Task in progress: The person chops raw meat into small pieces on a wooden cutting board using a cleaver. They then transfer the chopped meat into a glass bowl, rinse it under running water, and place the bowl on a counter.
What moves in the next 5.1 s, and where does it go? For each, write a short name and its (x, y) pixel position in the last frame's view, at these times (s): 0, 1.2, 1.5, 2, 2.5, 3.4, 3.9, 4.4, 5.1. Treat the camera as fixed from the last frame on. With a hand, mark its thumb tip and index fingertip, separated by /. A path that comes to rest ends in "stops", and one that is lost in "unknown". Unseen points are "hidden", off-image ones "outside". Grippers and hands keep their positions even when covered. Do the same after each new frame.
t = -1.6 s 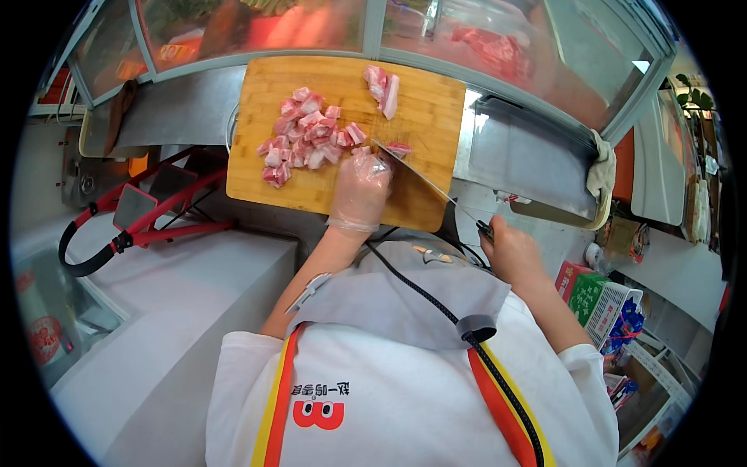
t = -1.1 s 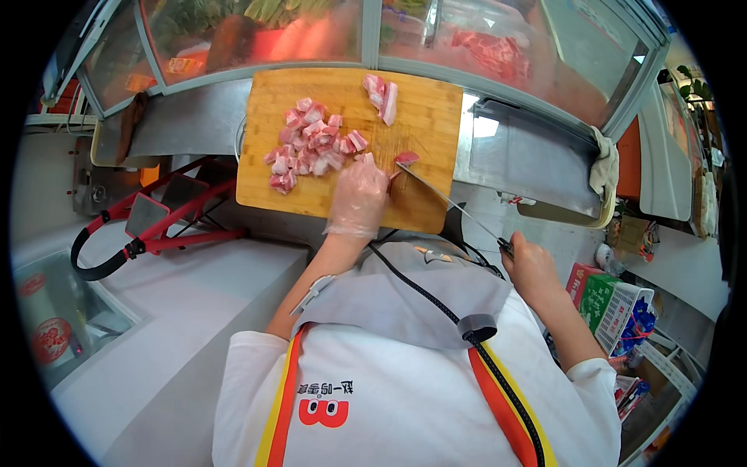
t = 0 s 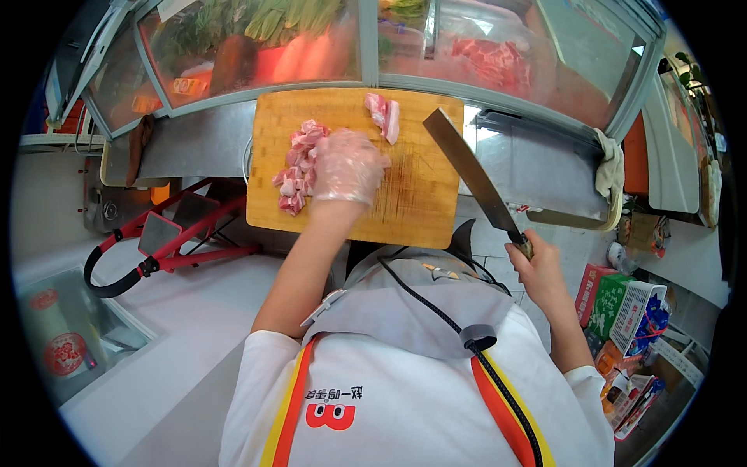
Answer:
steel cleaver: (476, 181) (458, 197) (430, 178) (424, 179) (440, 188) (447, 197) (452, 187) (447, 186) (447, 192)
long pork belly strip: (392, 121) (409, 167) (409, 164) (408, 163) (409, 164) (396, 184) (398, 181) (394, 182) (400, 168)
left hand: (373, 162)/(370, 159) (408, 177)/(406, 173) (411, 179)/(406, 176) (408, 178)/(404, 173) (403, 186)/(400, 183) (396, 204)/(394, 199) (394, 207)/(390, 203) (383, 215)/(382, 209) (396, 174)/(392, 167)
right hand: (508, 246)/(516, 250) (505, 250)/(517, 248) (484, 225)/(497, 224) (479, 225)/(492, 220) (489, 233)/(503, 229) (497, 249)/(509, 247) (502, 238)/(514, 234) (495, 233)/(508, 229) (492, 244)/(504, 242)

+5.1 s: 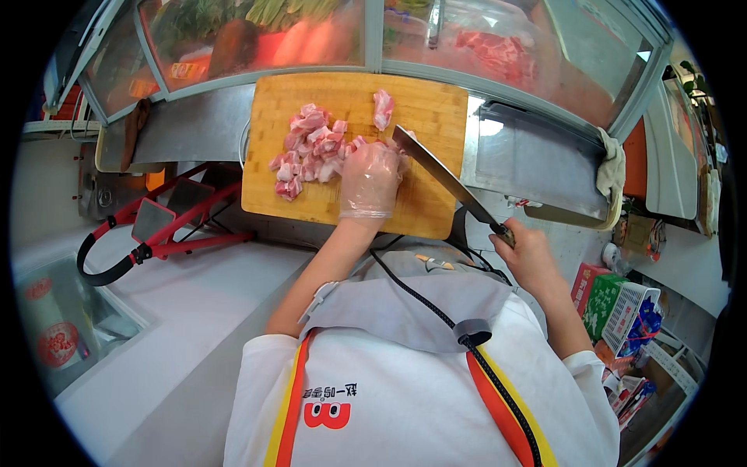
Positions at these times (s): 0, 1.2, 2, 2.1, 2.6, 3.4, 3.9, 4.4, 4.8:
steel cleaver: (449, 182) (440, 169) (450, 198) (448, 198) (446, 194) (467, 175) (454, 190) (435, 179) (445, 176)
long pork belly strip: (403, 155) (392, 174) (388, 186) (389, 184) (393, 189) (396, 173) (394, 180) stops
left hand: (399, 161)/(394, 154) (382, 182)/(385, 176) (380, 201)/(378, 193) (386, 201)/(385, 193) (385, 205)/(392, 199) (382, 189)/(383, 189) (388, 190)/(385, 191) (386, 198)/(386, 199) (386, 193)/(386, 193)
right hand: (493, 237)/(504, 235) (493, 215)/(505, 212) (502, 248)/(513, 245) (503, 246)/(515, 242) (502, 234)/(513, 230) (518, 227)/(528, 220) (516, 228)/(525, 218) (503, 196)/(510, 188) (510, 196)/(518, 191)

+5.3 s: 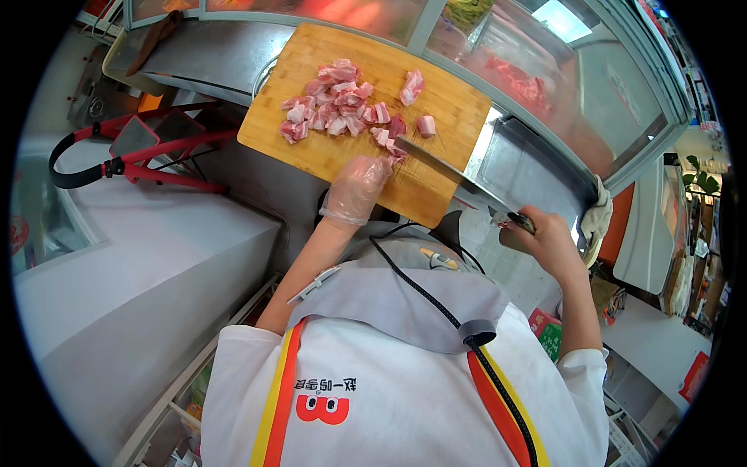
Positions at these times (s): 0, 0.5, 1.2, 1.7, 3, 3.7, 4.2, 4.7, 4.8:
steel cleaver: (459, 179) (441, 166) (452, 171) (469, 151) (485, 165) (457, 156) (449, 133) (449, 140) (435, 116)
long pork belly strip: (394, 155) (394, 156) (373, 160) (340, 35) (344, 44) stops
short pork belly chunk: (411, 88) (411, 88) (411, 88) (411, 88) (418, 92) (431, 104) (436, 92) (432, 94) (426, 89)
left hand: (383, 173)/(383, 168) (382, 173)/(382, 171) (365, 166)/(361, 163) (331, 39)/(331, 38) (423, 96)/(413, 87) (423, 112)/(418, 108) (438, 97)/(419, 103) (439, 95)/(414, 101) (433, 92)/(409, 101)
right hand: (512, 227)/(521, 224) (501, 200)/(508, 194) (509, 213)/(518, 210) (493, 222)/(500, 229) (490, 235)/(491, 245) (468, 223)/(476, 225) (469, 193)/(479, 203) (472, 198)/(482, 204) (463, 182)/(473, 188)

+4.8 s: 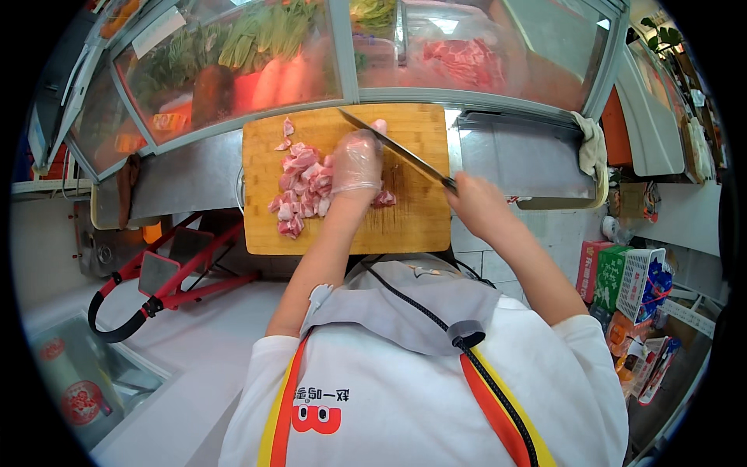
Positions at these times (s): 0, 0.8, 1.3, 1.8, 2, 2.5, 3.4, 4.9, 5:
steel cleaver: (399, 149) (416, 171) (416, 161) (407, 147) (405, 148) (404, 149) (407, 155) (436, 166) (437, 162)
left hand: (386, 130)/(370, 146) (349, 148)/(339, 152) (278, 148)/(276, 137) (296, 126)/(292, 122) (291, 136)/(285, 134) (263, 154)/(263, 147) (292, 134)/(292, 131) (387, 143)/(370, 143) (381, 140)/(367, 144)
right hand: (452, 196)/(463, 195) (466, 214)/(480, 211) (455, 216)/(469, 212) (449, 203)/(461, 200) (447, 207)/(458, 205) (445, 206)/(458, 204) (450, 216)/(461, 214) (464, 228)/(471, 236) (464, 227)/(471, 235)

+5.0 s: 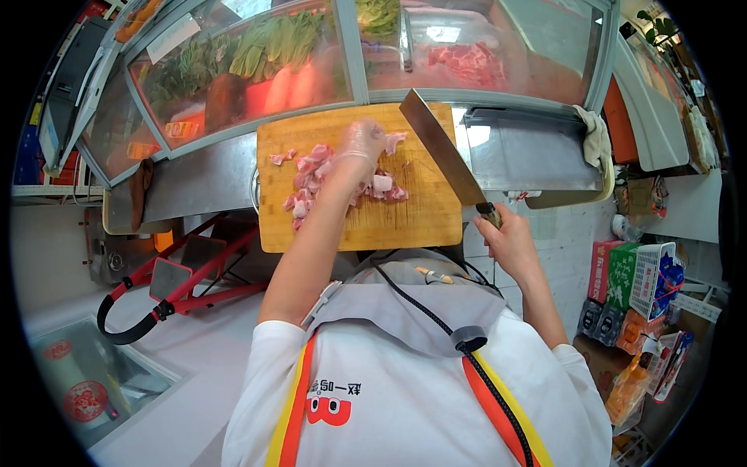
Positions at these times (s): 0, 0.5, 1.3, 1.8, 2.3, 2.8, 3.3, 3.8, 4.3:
steel cleaver: (447, 156) (423, 174) (406, 160) (411, 160) (419, 162) (415, 154) (426, 141) (396, 168) (398, 151)
left hand: (392, 139)/(379, 144) (376, 143)/(367, 143) (372, 142)/(367, 142) (366, 142)/(364, 140) (367, 144)/(366, 142) (369, 147)/(366, 145) (275, 139)/(268, 142) (282, 158)/(279, 157) (291, 156)/(288, 147)
right hand: (476, 219)/(483, 228) (453, 231)/(459, 239) (446, 212)/(460, 212) (450, 203)/(466, 205) (459, 199)/(474, 199) (457, 196)/(472, 197) (465, 200)/(475, 200) (449, 206)/(462, 200) (448, 197)/(461, 192)

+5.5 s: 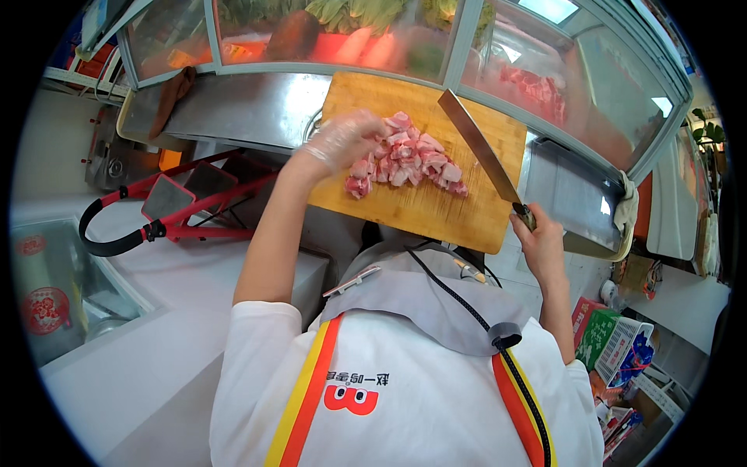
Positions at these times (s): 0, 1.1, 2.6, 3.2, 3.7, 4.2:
steel cleaver: (484, 155) (487, 220) (462, 158) (484, 128) (479, 129) (488, 139)
pile of chopped pork: (403, 158) (416, 148) (434, 158) stops
left hand: (370, 144)/(376, 136) (423, 180)/(425, 153) (427, 163)/(421, 124) (406, 153)/(402, 123) (391, 183)/(377, 151) (389, 151)/(379, 119)
right hand: (513, 218)/(523, 218) (505, 283)/(512, 285) (489, 218)/(499, 214) (514, 175)/(514, 181) (508, 178)/(519, 158) (539, 204)/(546, 187)

